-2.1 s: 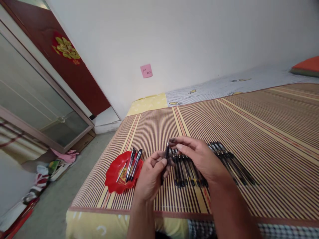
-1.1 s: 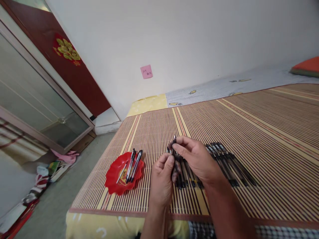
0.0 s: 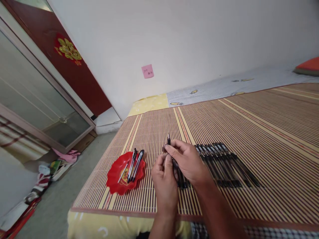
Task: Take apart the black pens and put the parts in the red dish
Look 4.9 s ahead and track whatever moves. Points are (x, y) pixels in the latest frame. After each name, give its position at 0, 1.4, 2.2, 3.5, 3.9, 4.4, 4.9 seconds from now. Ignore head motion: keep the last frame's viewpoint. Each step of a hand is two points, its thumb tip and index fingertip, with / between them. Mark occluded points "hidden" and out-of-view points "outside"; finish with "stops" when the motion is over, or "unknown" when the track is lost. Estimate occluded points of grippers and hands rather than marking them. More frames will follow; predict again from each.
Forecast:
black pen with clear barrel: (169, 154) (182, 162) stops
left hand: (171, 153)/(174, 157) (186, 156)/(184, 164) stops
right hand: (165, 145)/(169, 154) (183, 139)/(184, 138) (184, 138)/(182, 136) (185, 138)/(182, 136) (189, 134)/(184, 134) (188, 135)/(184, 135) (184, 139)/(182, 137)

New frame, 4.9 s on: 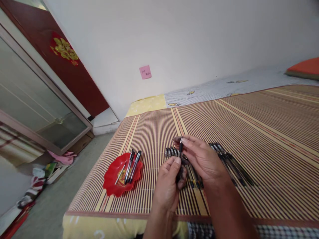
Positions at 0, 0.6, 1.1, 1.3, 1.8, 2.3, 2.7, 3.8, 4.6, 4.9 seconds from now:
black pen with clear barrel: (179, 161) (180, 160) (180, 161) (179, 160) (178, 161) (174, 159) (172, 152) (172, 150) (156, 167) (152, 169)
left hand: (182, 156)/(181, 165) (182, 156)/(181, 165) (184, 157)/(182, 166) (182, 156)/(182, 164) (182, 156)/(181, 164) (172, 154)/(176, 154) (146, 149)/(170, 148) (124, 152)/(145, 140) (125, 152)/(146, 141) (125, 152)/(148, 140)
right hand: (181, 140)/(179, 138) (182, 138)/(178, 136) (181, 139)/(181, 140) (186, 135)/(182, 136) (180, 140)/(179, 140) (180, 138)/(180, 138) (184, 136)/(186, 138) (164, 154)/(162, 154) (148, 175)/(137, 176) (146, 175)/(134, 175)

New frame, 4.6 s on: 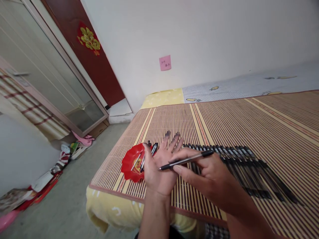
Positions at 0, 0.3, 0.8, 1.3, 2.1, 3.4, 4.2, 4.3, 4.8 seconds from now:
black pen with clear barrel: (186, 160) (182, 161) (185, 158) (190, 160) (189, 158) (157, 147) (158, 146) (158, 148) (162, 148)
clear and black pen cap: hidden hidden hidden hidden hidden hidden (184, 158) (184, 159) (178, 161)
left hand: (147, 140)/(168, 132) (147, 141)/(170, 132) (149, 141)/(170, 131) (150, 140)/(170, 130) (181, 147)/(181, 144) (158, 145)/(159, 143) (160, 144)/(160, 143) (160, 144)/(161, 143) (164, 145)/(163, 142)
right hand: (176, 166)/(166, 166) (174, 166)/(162, 164) (176, 165)/(164, 162) (179, 167)/(170, 168) (185, 150)/(175, 144) (185, 156)/(180, 150) (186, 154)/(181, 153) (186, 156)/(181, 156) (178, 165)/(177, 161)

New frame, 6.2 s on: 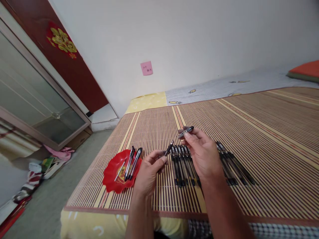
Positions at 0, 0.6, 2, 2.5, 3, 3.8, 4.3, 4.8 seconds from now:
black pen with clear barrel: (162, 157) (164, 155) (169, 153) (145, 154) (130, 160) (132, 163) stops
clear and black pen cap: (186, 131) (176, 137) (174, 140) (145, 140) (132, 152) (135, 154) stops
left hand: (167, 157)/(167, 153) (168, 157)/(168, 154) (171, 155)/(171, 152) (146, 154)/(146, 152) (129, 161)/(130, 159) (126, 155)/(128, 159) (116, 155)/(138, 137) (121, 151)/(141, 139)
right hand: (184, 133)/(183, 130) (176, 138)/(174, 133) (171, 143)/(174, 141) (172, 141)/(171, 138) (171, 143)/(169, 143) (173, 140)/(171, 141) (184, 134)/(182, 135) (185, 133)/(182, 135)

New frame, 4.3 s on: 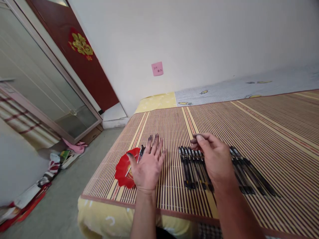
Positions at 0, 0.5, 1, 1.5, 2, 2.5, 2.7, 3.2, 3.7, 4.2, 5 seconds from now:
black pen barrel: (183, 170) (183, 170) (183, 170) (183, 170) (183, 170) (174, 160) (177, 161) (178, 161) (178, 163) (166, 159) (158, 156)
left hand: (129, 151)/(149, 136) (134, 148)/(153, 138) (178, 159)/(176, 160) (181, 165)/(179, 165) (178, 165)/(177, 165) (178, 163)/(176, 161) (183, 166)/(178, 162) (182, 167)/(178, 163) (180, 167)/(179, 166) (173, 160)/(171, 163) (172, 156)/(169, 154)
right hand: (197, 135)/(195, 136) (198, 135)/(195, 136) (204, 132)/(200, 134) (208, 131)/(204, 133) (207, 131)/(203, 133) (205, 132)/(201, 133) (205, 132)/(201, 133) (206, 132)/(203, 133) (206, 132)/(202, 134) (184, 154)/(182, 154) (179, 158)/(176, 159)

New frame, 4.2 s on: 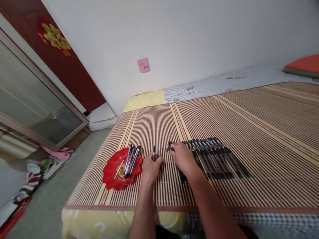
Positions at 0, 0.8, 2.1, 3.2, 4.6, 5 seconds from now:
black pen barrel: (154, 157) (147, 155) (154, 154) (154, 154) (154, 158) (154, 157)
left hand: (162, 157)/(161, 160) (159, 154)/(157, 152) (165, 156)/(164, 152) stops
right hand: (173, 150)/(171, 150) (168, 154)/(166, 156) (169, 142)/(163, 139) (169, 141)/(169, 138) (164, 146)/(162, 145) (164, 148)/(162, 145)

